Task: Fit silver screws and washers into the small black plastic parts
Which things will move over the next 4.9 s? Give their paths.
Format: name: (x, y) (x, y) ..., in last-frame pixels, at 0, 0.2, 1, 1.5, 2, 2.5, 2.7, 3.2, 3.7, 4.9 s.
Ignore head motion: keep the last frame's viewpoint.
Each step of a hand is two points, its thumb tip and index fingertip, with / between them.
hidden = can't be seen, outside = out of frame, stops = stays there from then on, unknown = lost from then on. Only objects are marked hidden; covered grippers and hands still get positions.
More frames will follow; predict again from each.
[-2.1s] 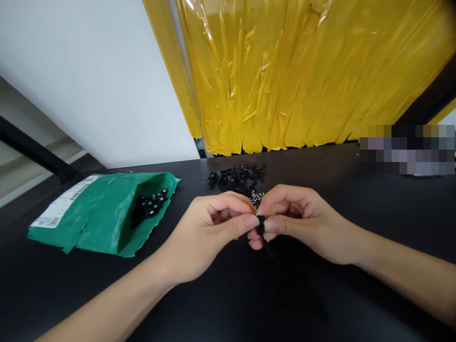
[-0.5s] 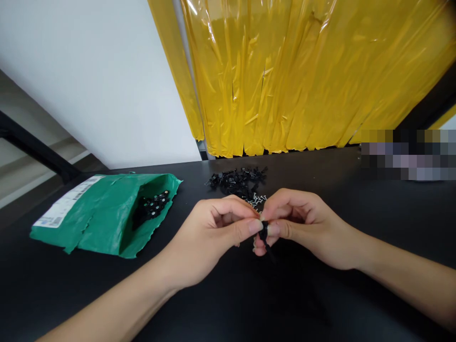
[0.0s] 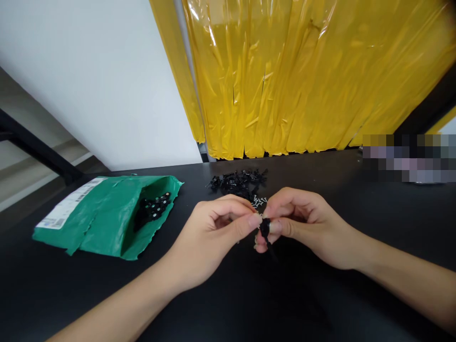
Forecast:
small black plastic part: (265, 228) (264, 231) (265, 229) (265, 228) (211, 186) hidden hidden hidden hidden hidden
left hand: (267, 219)/(264, 237) (273, 230)/(266, 240) (271, 223)/(267, 238) (271, 226)/(271, 230) (213, 192)/(211, 189) (185, 180)/(172, 174) (172, 159)/(207, 153) (188, 208)/(245, 180) (241, 274)/(281, 215) unknown
right hand: (267, 228)/(268, 223) (266, 229)/(267, 224) (268, 227)/(269, 222) (267, 229)/(268, 223) (262, 219)/(258, 199) (261, 218)/(256, 213) (261, 218)/(254, 215) (263, 220)/(259, 234) (267, 221)/(269, 232) (263, 181)/(272, 194)

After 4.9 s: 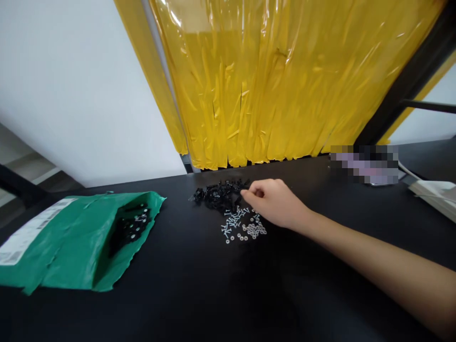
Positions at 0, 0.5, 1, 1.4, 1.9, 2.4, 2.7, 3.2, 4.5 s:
small black plastic part: hidden hidden (247, 191) (234, 201) (223, 212) (224, 216) (226, 215) (228, 217) (230, 220)
right hand: (245, 193)/(254, 205) (247, 194)/(252, 202) (253, 192)/(258, 198) (242, 202)/(243, 205) (258, 215)/(255, 217) (254, 215)/(254, 220) (254, 209)/(254, 215) (250, 205)/(248, 206) (243, 219)/(240, 214)

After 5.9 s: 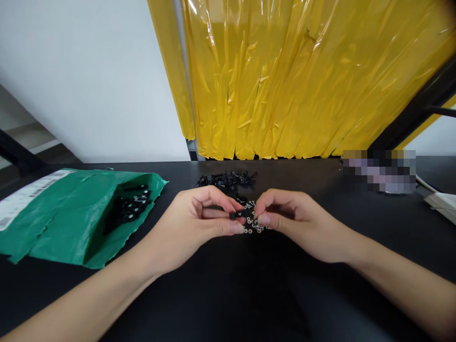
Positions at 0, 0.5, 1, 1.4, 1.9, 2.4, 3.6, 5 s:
small black plastic part: (236, 216) (246, 222) (246, 219) (247, 220) (248, 212) (246, 217) (248, 224) (248, 227)
left hand: (247, 227)/(233, 215) (247, 220)/(236, 216) (250, 220)/(250, 218) (257, 235)/(251, 214) (246, 220)/(249, 213) (242, 226)/(247, 222) (245, 228)/(258, 223) (237, 230)/(246, 231)
right hand: (255, 220)/(258, 224) (251, 227)/(250, 222) (256, 224)/(244, 220) (254, 214)/(242, 210) (253, 214)/(246, 208) (253, 218)/(249, 215) (250, 225)/(246, 229) (248, 232)/(245, 235)

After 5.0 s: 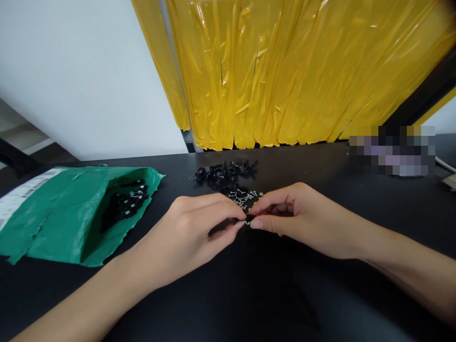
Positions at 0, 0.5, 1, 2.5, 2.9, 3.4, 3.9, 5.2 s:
small black plastic part: (249, 219) (249, 215) (250, 211) (243, 210) (243, 198) (211, 176) (224, 184) (238, 196)
left hand: (237, 222)/(246, 223) (239, 219)/(245, 217) (240, 211)/(247, 210) (245, 215)/(234, 205) (252, 204)/(248, 195) (215, 174)/(210, 186) (236, 189)/(219, 194) (249, 202)/(235, 187)
right hand: (249, 224)/(246, 227) (251, 218)/(251, 229) (251, 219)/(252, 224) (252, 224)/(247, 217) (251, 206)/(248, 221) (246, 215)/(246, 218) (251, 215)/(248, 223) (246, 199)/(244, 196)

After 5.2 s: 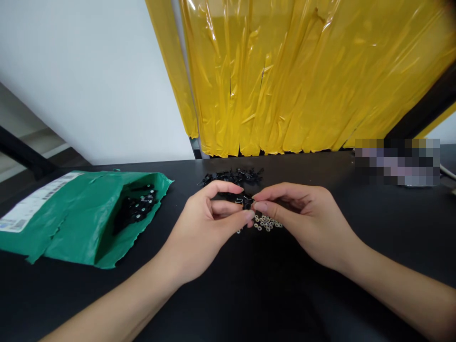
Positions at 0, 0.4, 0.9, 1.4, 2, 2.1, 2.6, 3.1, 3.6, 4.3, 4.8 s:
small black plastic part: (246, 202) (247, 205) (247, 212) (248, 207) (247, 207) (247, 207) (250, 209) (256, 219) (254, 222) (248, 218) (233, 202)
left hand: (257, 209)/(243, 194) (258, 218)/(242, 200) (257, 222)/(247, 205) (254, 215)/(245, 198) (251, 215)/(246, 201) (251, 217)/(246, 202) (252, 218)/(244, 205) (263, 230)/(252, 210) (262, 224)/(268, 232) (258, 225)/(258, 227) (238, 193)/(239, 203)
right hand: (254, 206)/(252, 203) (251, 215)/(252, 213) (248, 217)/(244, 213) (252, 213)/(245, 206) (252, 215)/(244, 207) (252, 216)/(242, 207) (257, 218)/(245, 213) (265, 225)/(258, 222) (268, 233)/(260, 234) (269, 226)/(259, 231) (251, 216)/(255, 214)

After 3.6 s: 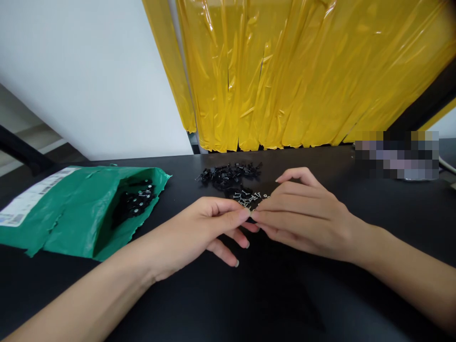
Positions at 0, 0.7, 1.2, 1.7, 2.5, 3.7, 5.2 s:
small black plastic part: (251, 215) (245, 212) (231, 195) (236, 199) (241, 201) hidden hidden
left hand: (259, 217)/(265, 225) (255, 218)/(255, 220) (236, 187)/(237, 196) (241, 194)/(240, 202) (246, 200)/(251, 211) (257, 209)/(260, 214) (261, 209)/(264, 213)
right hand: (265, 226)/(257, 227) (266, 219)/(256, 224) (249, 210)/(253, 208) (254, 200)/(251, 205) (250, 202)/(245, 205) (258, 214)/(247, 213) (263, 215)/(253, 212)

